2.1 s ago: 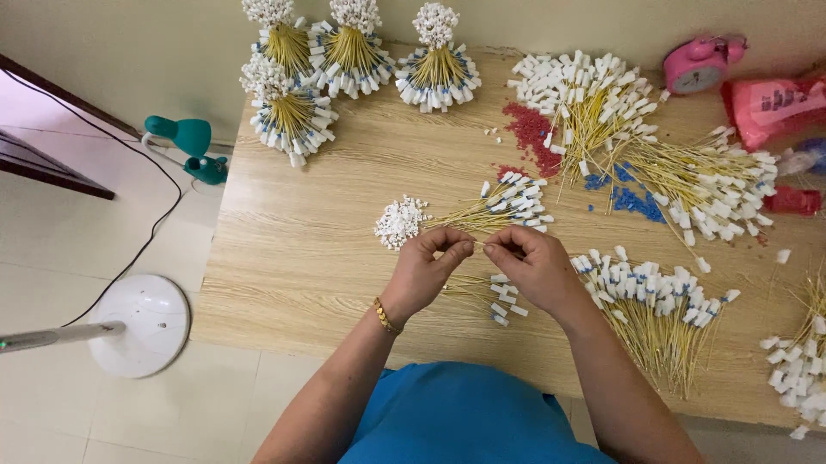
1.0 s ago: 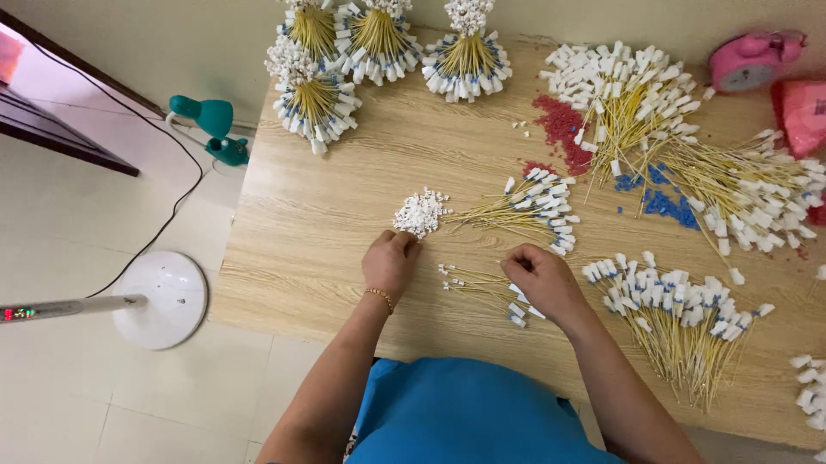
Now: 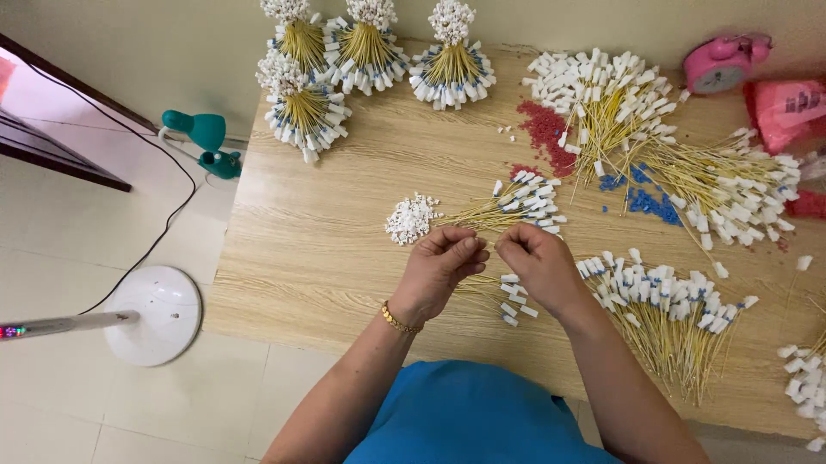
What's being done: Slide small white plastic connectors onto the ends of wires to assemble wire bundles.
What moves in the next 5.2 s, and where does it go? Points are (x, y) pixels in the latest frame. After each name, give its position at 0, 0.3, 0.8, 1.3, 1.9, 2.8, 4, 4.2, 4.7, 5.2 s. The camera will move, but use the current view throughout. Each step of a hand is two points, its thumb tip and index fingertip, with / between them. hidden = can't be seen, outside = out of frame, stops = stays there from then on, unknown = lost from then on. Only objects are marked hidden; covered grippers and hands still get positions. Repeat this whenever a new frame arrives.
yellow wire with white and blue end: (493, 245) (494, 244) (492, 246) (491, 248) (485, 253) (477, 276) hidden hidden hidden hidden
yellow wire with white and blue end: hidden hidden hidden hidden hidden (508, 234) (487, 238) (482, 241) (486, 236) (483, 247)
left hand: (467, 242)/(471, 237) (469, 242)/(476, 236) (470, 243)/(480, 237) (468, 243)/(480, 239) (472, 250)/(480, 246) (452, 261)/(453, 253) (482, 244)/(479, 244) (476, 242)/(480, 248) (468, 237)/(475, 237) (472, 245)/(473, 249)
right hand: (500, 244)/(499, 252) (502, 245)/(500, 253) (501, 250)/(504, 250) (498, 250)/(502, 250) (491, 254)/(496, 257) (539, 255)/(541, 246) (495, 247)/(501, 234) (489, 247)/(492, 241) (498, 243)/(498, 242) (491, 250)/(491, 250)

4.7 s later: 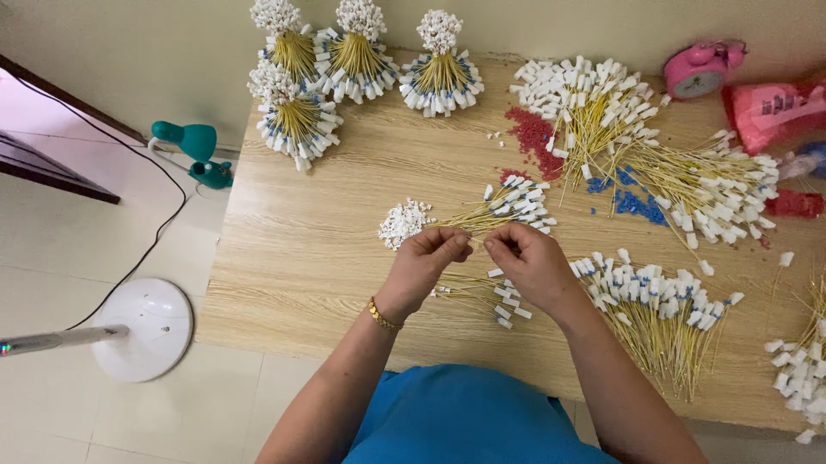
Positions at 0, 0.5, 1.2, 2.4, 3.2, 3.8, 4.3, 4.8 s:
yellow wire with white and blue end: (478, 238) (475, 250) (478, 262) (487, 245) stops
left hand: (459, 240)/(466, 240) (464, 248)/(465, 252) (402, 251)/(395, 249) (468, 247)/(474, 247) (460, 243)/(471, 238) stops
right hand: (489, 245)/(489, 245) (482, 252)/(483, 253) (480, 264)/(485, 268) (493, 251)/(496, 252) stops

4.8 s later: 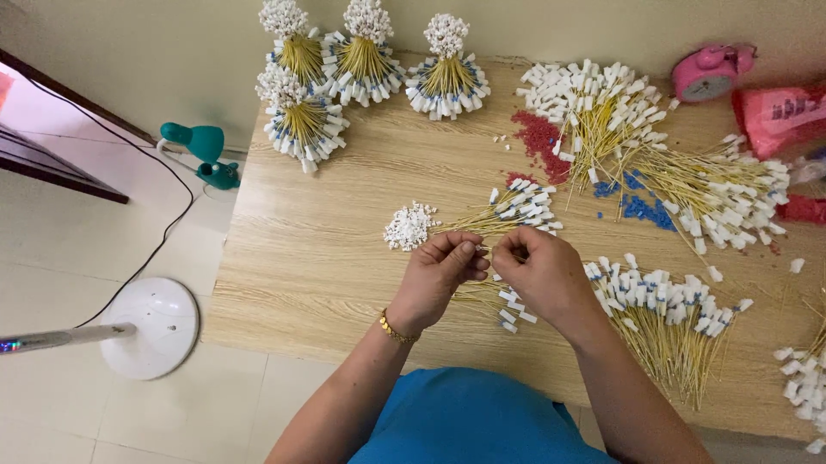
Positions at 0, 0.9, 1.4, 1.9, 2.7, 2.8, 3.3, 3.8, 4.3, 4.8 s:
yellow wire with white and blue end: (489, 251) (484, 252) (486, 251) (485, 251) (483, 255) (478, 254) (476, 261) (470, 280) (475, 281) hidden
small white plastic connector: (480, 249) (479, 250) (480, 250) (476, 250) hidden hidden hidden (441, 276) hidden hidden
left hand: (466, 246)/(478, 241) (466, 248)/(475, 244) (467, 249)/(476, 243) (464, 247)/(473, 242) (468, 251)/(473, 239) (464, 249)/(468, 236) (467, 259)/(472, 252) (435, 286)/(436, 280) (456, 270)/(457, 262) (517, 259)/(513, 232)
right hand: (497, 255)/(503, 256) (490, 256)/(493, 258) (492, 251)/(494, 255) (493, 249)/(494, 253) (489, 253)/(492, 258) (488, 254)/(491, 258) (482, 265)/(488, 269) (532, 254)/(537, 248) (543, 257)/(555, 239) (547, 252)/(561, 208)

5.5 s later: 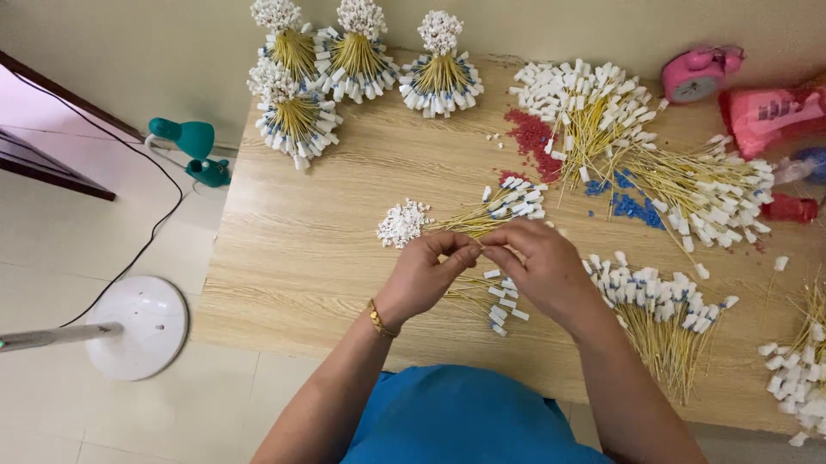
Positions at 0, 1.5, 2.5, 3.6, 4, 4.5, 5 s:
yellow wire with white and blue end: (481, 246) (479, 260) (483, 247) (481, 247) (477, 251) (464, 259) (463, 280)
left hand: (474, 251)/(477, 252) (401, 256)/(398, 253) (462, 250)/(465, 241) (461, 247)/(471, 240) (462, 250)/(469, 243) (454, 260)/(459, 257) (433, 268)/(434, 256)
right hand: (491, 250)/(492, 236) (480, 260)/(484, 264) (489, 248)/(489, 254) (487, 252)/(494, 253) (483, 253)/(490, 253) (474, 261)/(479, 261) (530, 253)/(536, 245)

